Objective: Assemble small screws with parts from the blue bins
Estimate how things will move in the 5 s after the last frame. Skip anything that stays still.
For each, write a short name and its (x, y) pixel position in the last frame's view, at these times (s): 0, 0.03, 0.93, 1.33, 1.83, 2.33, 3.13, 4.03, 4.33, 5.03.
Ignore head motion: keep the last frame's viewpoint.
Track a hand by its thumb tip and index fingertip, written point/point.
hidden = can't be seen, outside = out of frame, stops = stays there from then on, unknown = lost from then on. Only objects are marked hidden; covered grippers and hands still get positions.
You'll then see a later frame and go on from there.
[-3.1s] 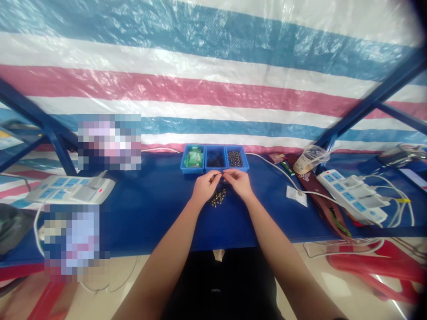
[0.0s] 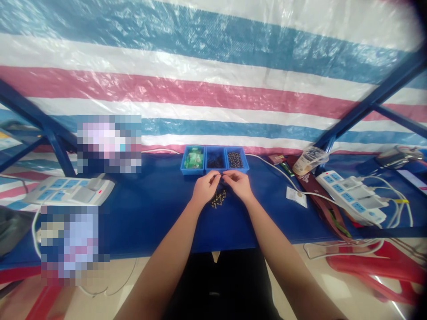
right hand: (224, 177)/(224, 174) (224, 177)/(224, 174) (225, 176)/(224, 175) (225, 173)/(224, 170) (223, 181)/(223, 178) (225, 184)/(223, 184) (225, 177)/(224, 174) stops

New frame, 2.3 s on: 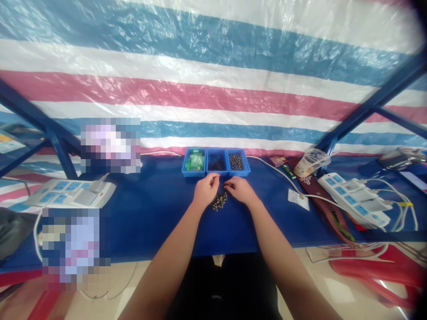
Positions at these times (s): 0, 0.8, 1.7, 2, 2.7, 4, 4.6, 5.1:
right hand: (227, 187)/(225, 187) (227, 179)/(225, 176) stops

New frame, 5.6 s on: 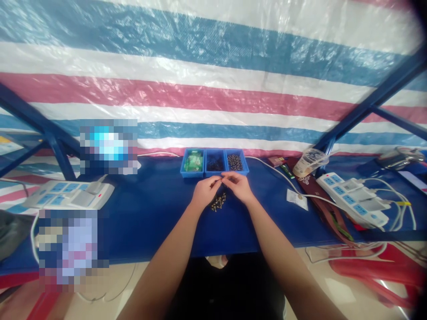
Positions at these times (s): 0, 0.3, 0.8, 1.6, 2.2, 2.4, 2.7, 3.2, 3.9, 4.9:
left hand: (220, 182)/(222, 181) (220, 182)/(222, 180) (219, 181)/(219, 178) (218, 179)/(218, 175) (213, 176)/(214, 174) (213, 177)/(215, 175) (221, 183)/(221, 178) (219, 181)/(219, 180) stops
right hand: (224, 180)/(222, 176) (224, 179)/(222, 176) (222, 180)/(222, 173) (226, 175)/(225, 174) (223, 184)/(224, 183) (222, 186)/(223, 186) (227, 176)/(228, 174) stops

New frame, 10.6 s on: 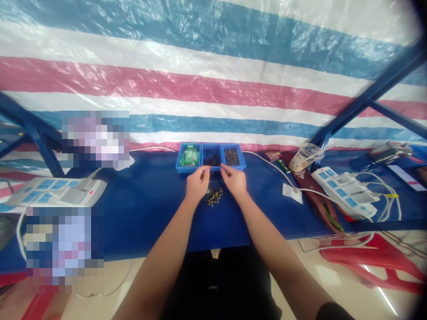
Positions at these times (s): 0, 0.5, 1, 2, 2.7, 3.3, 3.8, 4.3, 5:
left hand: (208, 171)/(210, 169) (206, 171)/(208, 170) (208, 171)/(209, 170) (216, 176)/(217, 174) stops
right hand: (222, 170)/(221, 167) (217, 182)/(212, 180) (223, 180)/(218, 178) (221, 175)/(220, 173) stops

